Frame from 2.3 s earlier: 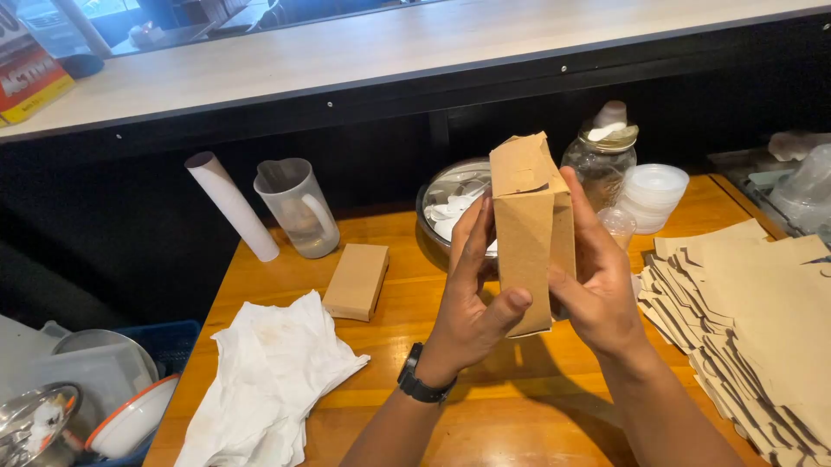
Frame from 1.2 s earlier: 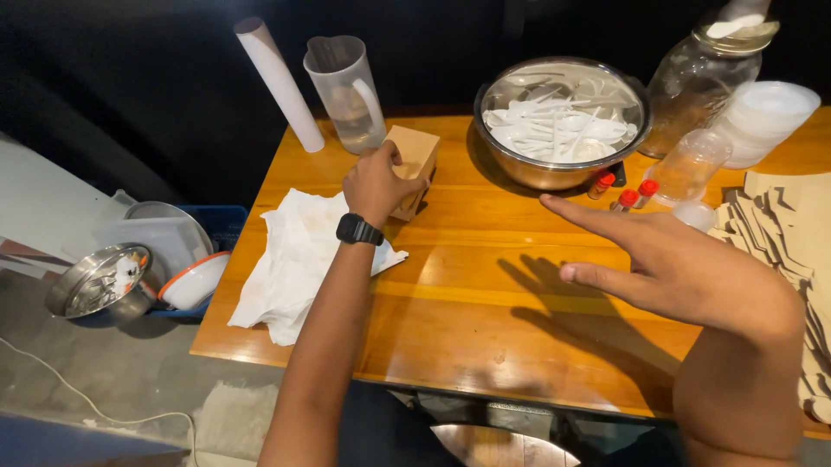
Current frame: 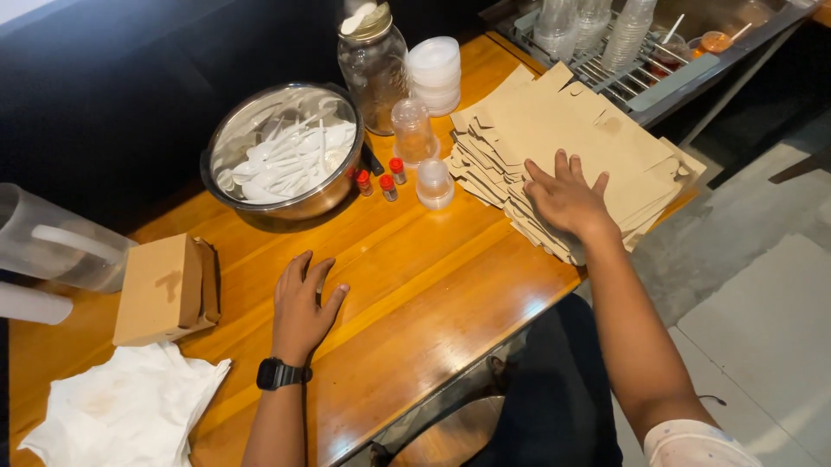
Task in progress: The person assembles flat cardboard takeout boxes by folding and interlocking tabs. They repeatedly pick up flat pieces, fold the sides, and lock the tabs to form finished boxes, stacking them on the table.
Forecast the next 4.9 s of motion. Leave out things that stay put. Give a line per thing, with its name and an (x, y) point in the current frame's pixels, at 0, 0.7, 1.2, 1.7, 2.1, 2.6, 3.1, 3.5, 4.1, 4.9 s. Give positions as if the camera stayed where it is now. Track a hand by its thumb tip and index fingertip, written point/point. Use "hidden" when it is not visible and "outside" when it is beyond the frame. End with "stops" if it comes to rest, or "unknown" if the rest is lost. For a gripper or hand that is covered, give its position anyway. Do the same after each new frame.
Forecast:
brown cardboard takeout box: (591, 143) (605, 129) (101, 248) outside (44, 248) (89, 183) (66, 195) (48, 234) (66, 242) (75, 240)
left hand: (344, 282)/(332, 259) (348, 255)/(344, 231) (197, 267)/(164, 203) (132, 293)/(150, 230) (143, 263)/(134, 250) (192, 228)/(199, 233) (183, 223)/(193, 221) (150, 224)/(172, 209) (173, 222)/(178, 218) (176, 217)/(178, 219)
right hand: (532, 181)/(528, 164) (584, 161)/(573, 130) (293, 219)/(303, 246) (185, 237)/(165, 237) (198, 225)/(197, 228) (207, 209)/(225, 206) (209, 217)/(223, 212) (208, 200)/(208, 200) (210, 213)/(219, 213) (213, 207)/(219, 209)

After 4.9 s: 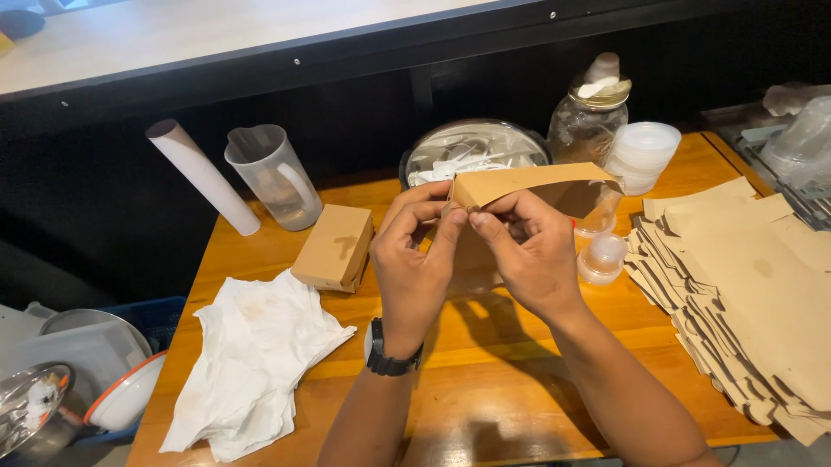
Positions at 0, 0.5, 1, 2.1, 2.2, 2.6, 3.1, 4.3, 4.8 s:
brown cardboard takeout box: (506, 214) (509, 214) (509, 216) (529, 217) (527, 223) (518, 209) (506, 215) (459, 211) (432, 229)
left hand: (462, 209)/(456, 210) (466, 205)/(457, 207) (461, 200)/(453, 206) (479, 221)/(460, 202) (477, 221)/(456, 200) (477, 223)/(466, 200) (476, 217)/(457, 191) (445, 214)/(444, 198) (466, 221)/(451, 218)
right hand: (478, 210)/(478, 213) (478, 216)/(477, 219) (466, 225)/(468, 225) (476, 216)/(477, 227) (480, 213)/(482, 215) (479, 215)/(482, 213) (465, 220)/(468, 204) (496, 201)/(505, 202) (477, 212)/(483, 219)

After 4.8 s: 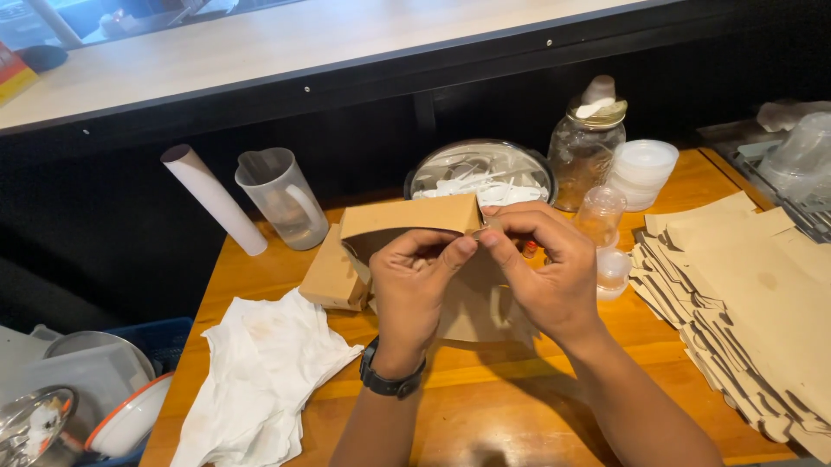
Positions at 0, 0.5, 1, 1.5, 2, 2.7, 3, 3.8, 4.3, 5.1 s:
brown cardboard takeout box: (441, 246) (441, 248) (444, 244) (441, 244) (413, 245) (385, 265) (401, 242) (445, 233) (449, 196) (426, 237)
left hand: (475, 238)/(460, 236) (478, 238)/(471, 238) (478, 235)/(471, 235) (480, 234)/(470, 237) (479, 237)/(475, 228) (453, 264)/(446, 257) (448, 258)/(459, 243) (419, 222)/(419, 218) (500, 272)/(493, 243) (482, 259)/(480, 243)
right hand: (485, 229)/(491, 236) (490, 222)/(495, 225) (489, 223)/(495, 222) (494, 222)/(493, 227) (489, 230)/(492, 226) (483, 280)/(475, 242) (471, 264)/(471, 246) (488, 289)/(476, 284) (512, 254)/(517, 263) (493, 238)/(531, 207)

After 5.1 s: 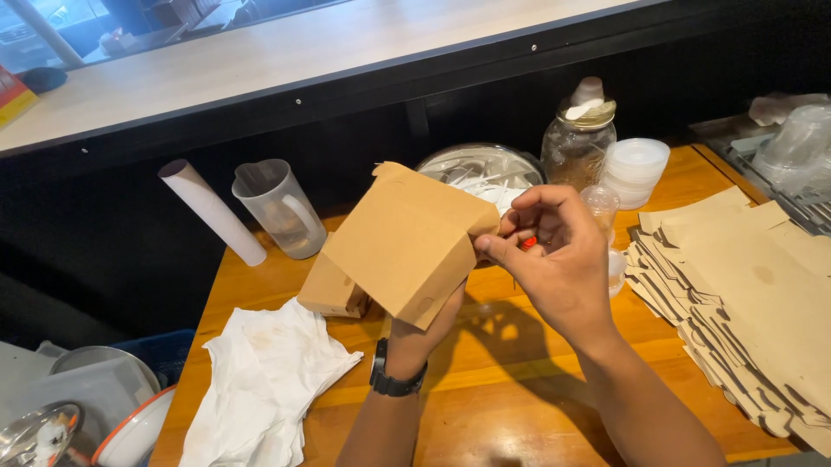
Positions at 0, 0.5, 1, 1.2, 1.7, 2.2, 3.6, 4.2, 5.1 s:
brown cardboard takeout box: (413, 243) (427, 246) (420, 247) (415, 243) (408, 249) (421, 248) (457, 255) (458, 232) (464, 177)
left hand: (470, 262)/(468, 246) (476, 259)/(465, 256) (468, 252)/(471, 252) (474, 260)/(460, 244) (447, 235)/(424, 228) (472, 236)/(444, 241) (461, 272)/(464, 225) (485, 253)/(482, 243) (508, 291)/(504, 253)
right hand: (478, 241)/(513, 209) (487, 230)/(529, 213) (498, 238)/(525, 198) (495, 234)/(528, 193) (485, 281)/(484, 276) (489, 255)/(511, 260) (506, 338)/(490, 185) (522, 197)/(504, 206) (464, 263)/(517, 192)

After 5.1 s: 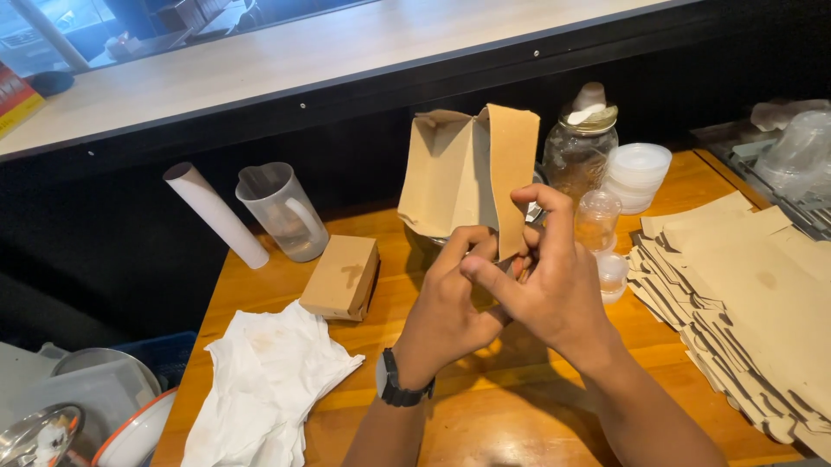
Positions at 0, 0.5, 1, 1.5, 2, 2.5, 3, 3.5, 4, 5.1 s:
brown cardboard takeout box: (467, 182) (420, 233) (436, 239) (476, 259) (482, 240) (478, 259) (468, 292) (444, 265) (446, 246) (479, 241)
left hand: (511, 296)/(507, 257) (490, 268)/(498, 255) (488, 256)/(490, 247) (477, 261)/(478, 249) (483, 255)/(473, 231) (466, 247)/(458, 243) (425, 233)/(421, 224) (439, 234)/(435, 235) (457, 245)/(443, 224) (487, 306)/(503, 316)
right hand: (467, 267)/(520, 197) (532, 243)/(489, 193) (508, 245)/(472, 227) (501, 239)/(506, 210) (497, 244)/(527, 209) (469, 306)/(505, 255) (476, 285)/(466, 257) (474, 255)/(486, 259) (478, 255)/(490, 248) (517, 263)/(523, 168)

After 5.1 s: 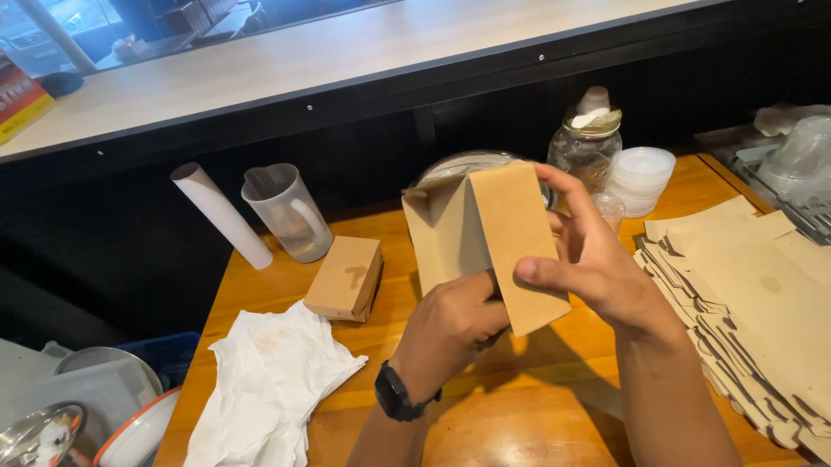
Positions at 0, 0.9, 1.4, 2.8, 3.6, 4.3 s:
brown cardboard takeout box: (483, 244) (471, 231) (424, 238) (340, 260) stops
brown cardboard takeout box blank: (770, 305) (770, 305) (770, 305) outside (512, 215) (495, 170)
left hand: (491, 307)/(508, 317) (459, 278)/(424, 195) (449, 268)/(403, 219) (519, 347)/(510, 323) (525, 321)/(495, 254) (457, 248)/(454, 245)
right hand: (522, 264)/(527, 172) (523, 238)/(505, 168) (475, 279)/(463, 220) (717, 292)/(726, 288) (701, 242)/(510, 246) (514, 231)/(521, 217)

